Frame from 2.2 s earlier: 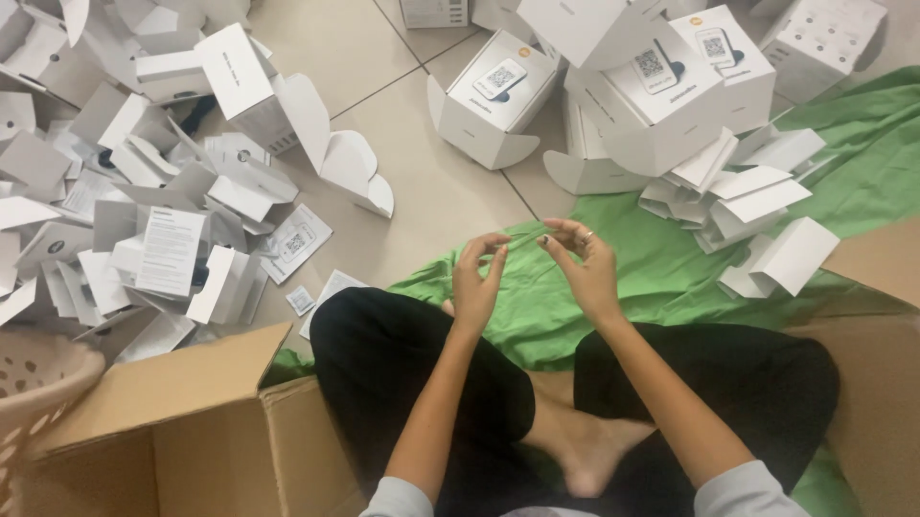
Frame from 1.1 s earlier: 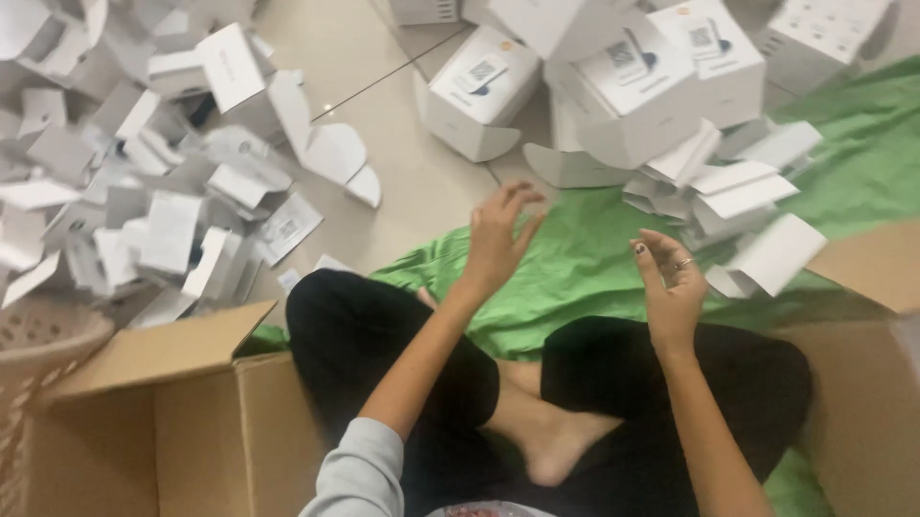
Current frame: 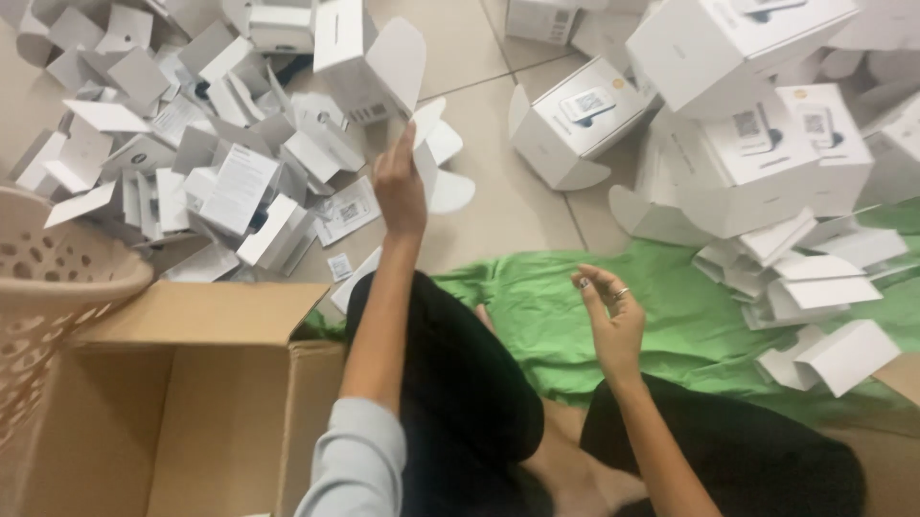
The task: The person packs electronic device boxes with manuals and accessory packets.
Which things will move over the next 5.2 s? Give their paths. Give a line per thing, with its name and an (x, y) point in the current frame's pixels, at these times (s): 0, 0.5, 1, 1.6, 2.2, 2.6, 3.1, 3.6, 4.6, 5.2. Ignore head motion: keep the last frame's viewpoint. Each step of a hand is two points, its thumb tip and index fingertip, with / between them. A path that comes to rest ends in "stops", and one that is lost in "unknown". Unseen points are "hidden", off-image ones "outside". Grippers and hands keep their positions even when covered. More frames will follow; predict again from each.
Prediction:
white product box with hinged lid: (381, 93) (500, 291) (625, 255) (605, 253) (593, 241) (602, 237) (566, 234) stops
left hand: (402, 152)/(401, 126) (469, 209)/(477, 191) (610, 257)/(601, 207) (581, 270)/(568, 233) (556, 266)/(546, 264) (588, 278)/(582, 245) (685, 291)/(694, 246) outside (870, 475)/(874, 481) outside
right hand: (586, 286)/(582, 270) (573, 316)/(635, 268) (629, 305)/(647, 299) (623, 290)/(654, 278) (619, 297)/(633, 284) (611, 296)/(650, 264) (805, 355)/(853, 330) outside (883, 482)/(908, 471) outside

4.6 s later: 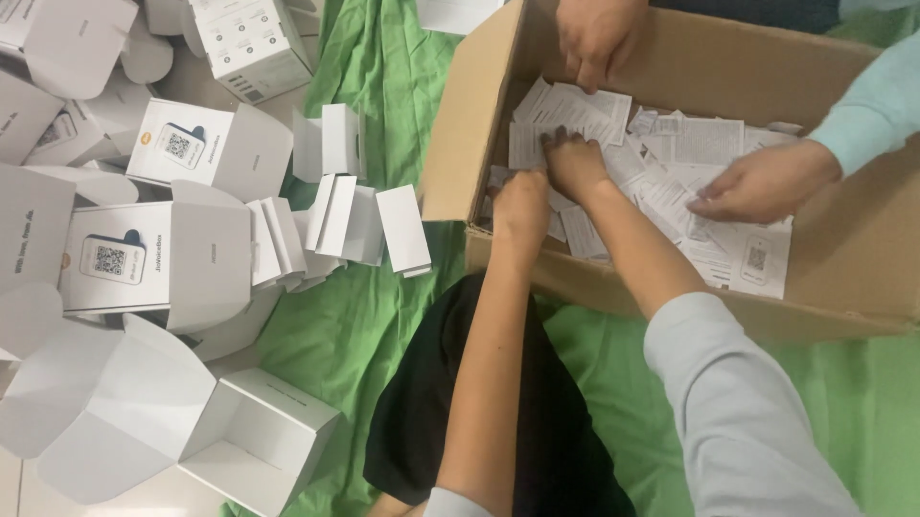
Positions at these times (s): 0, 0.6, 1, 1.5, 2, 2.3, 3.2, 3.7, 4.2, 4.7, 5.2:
white leaflet with QR code: hidden (560, 140) (554, 160) (546, 159) (547, 162) (548, 162) (542, 163) (541, 160) (542, 161) (536, 166) (532, 167)
bunch of printed leaflets: hidden hidden hidden hidden (611, 102) (591, 117) (585, 105) (594, 100) (587, 88) (578, 128) hidden
left hand: (531, 194)/(538, 192) (550, 153)/(533, 150) (530, 163)/(523, 152) (520, 164)/(518, 154) (520, 174)/(521, 162) (522, 175)/(524, 158) (512, 180)/(504, 154) (512, 177)/(505, 153) (514, 178)/(509, 155) (508, 181)/(506, 164) (504, 181)/(502, 164)
right hand: (551, 166)/(547, 139) (581, 139)/(569, 134) (612, 115)/(610, 101) (567, 187)/(597, 117) (647, 101)/(640, 77) (636, 103)/(635, 74) (593, 108)/(599, 103) (605, 85)/(611, 82) (610, 71)/(611, 65) (601, 185)/(635, 142) (598, 174)/(621, 148)

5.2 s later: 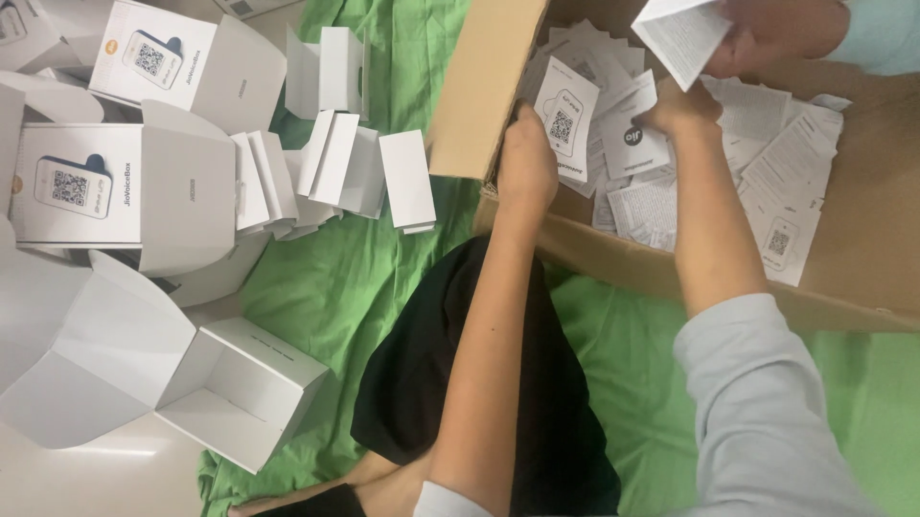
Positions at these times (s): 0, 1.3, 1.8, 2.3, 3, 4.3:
white leaflet with QR code: (563, 122) (589, 88) (586, 85) (585, 82) (598, 86) (202, 319)
white folded manual: (635, 132) (624, 54) (618, 56) (621, 55) (648, 44) (230, 288)
left hand: (528, 136)/(527, 115) (561, 94)/(546, 78) (557, 89)/(545, 77) (553, 85)/(539, 70) (561, 89)/(548, 76) (230, 312)/(210, 305)
right hand: (628, 134)/(658, 105) outside/(623, 25) outside/(631, 32) (638, 81)/(649, 65) (642, 86)/(634, 62) (593, 77)/(590, 61)

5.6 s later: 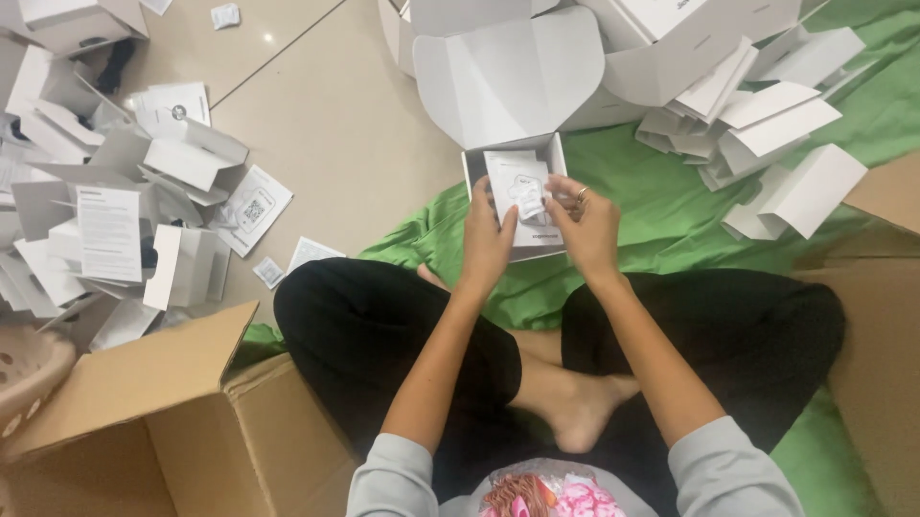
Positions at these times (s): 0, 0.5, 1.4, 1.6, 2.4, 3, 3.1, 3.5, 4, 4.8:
folded white cardboard insert with slots: (798, 194) (798, 194) (708, 162) (594, 179) (512, 200) (517, 194) (511, 187) (515, 228) stops
left hand: (510, 205)/(485, 173) (521, 200)/(518, 178) (543, 203)/(533, 168) (524, 202)/(526, 162) (494, 239)/(500, 233) (504, 229)/(506, 220) (510, 225)/(504, 215) (315, 295)/(292, 277) outside outside
right hand: (547, 202)/(548, 180) (630, 189)/(639, 168) (731, 171)/(756, 137) (625, 179)/(641, 149) (545, 240)/(539, 215) (541, 223)/(534, 209) (532, 226)/(525, 211) (347, 299)/(329, 285) outside outside

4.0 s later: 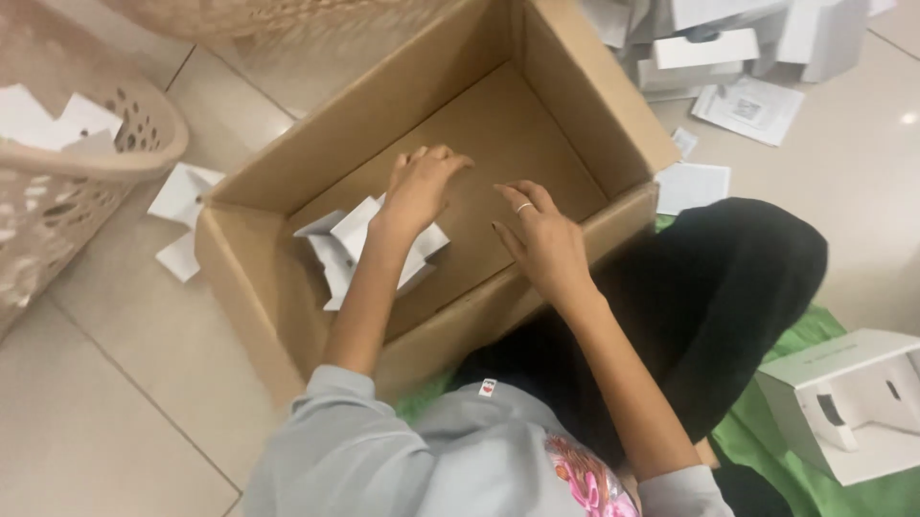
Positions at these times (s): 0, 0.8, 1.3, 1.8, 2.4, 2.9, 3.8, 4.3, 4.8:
white cardboard insert with notches and printed icons: (381, 237) (432, 235) (434, 203) (735, 119) outside outside outside outside outside
left hand: (445, 190)/(467, 155) (421, 175)/(422, 174) (433, 143)/(434, 146) (711, 126)/(741, 70) outside outside (913, 432)/outside (837, 458)/outside (878, 417)/outside
right hand: (506, 220)/(506, 195) (518, 210)/(510, 191) (511, 220)/(511, 178) (688, 190)/(681, 175) outside outside outside outside outside

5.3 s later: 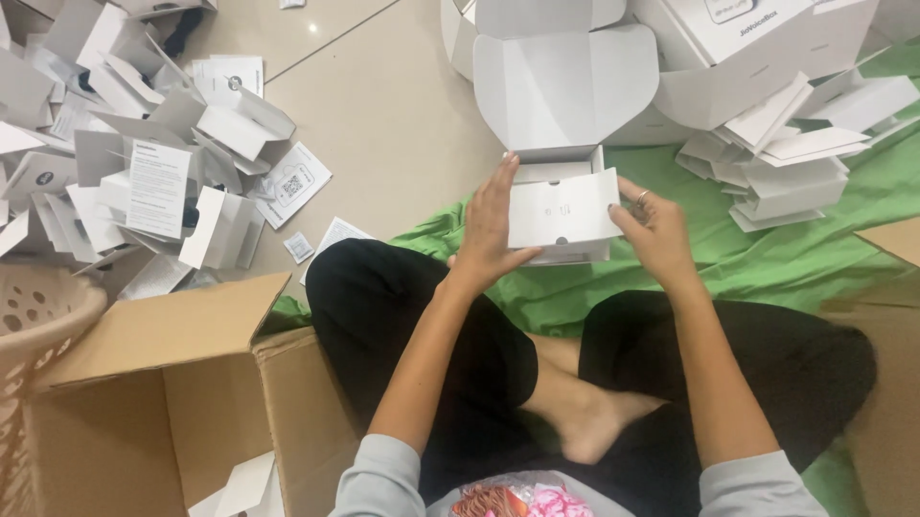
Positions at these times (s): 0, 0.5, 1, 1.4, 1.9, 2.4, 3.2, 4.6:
left hand: (539, 254)/(514, 162) (528, 248)/(517, 178) (535, 248)/(518, 176) (532, 251)/(522, 187) (527, 260)/(530, 189) (535, 259)/(533, 167) (531, 255)/(529, 174) (533, 255)/(510, 179)
right hand: (613, 209)/(615, 177) (615, 207)/(604, 192) (570, 253)/(618, 174) (571, 235)/(614, 184) (600, 239)/(610, 188) (600, 214)/(614, 176) (604, 216)/(623, 172) (599, 264)/(616, 162)

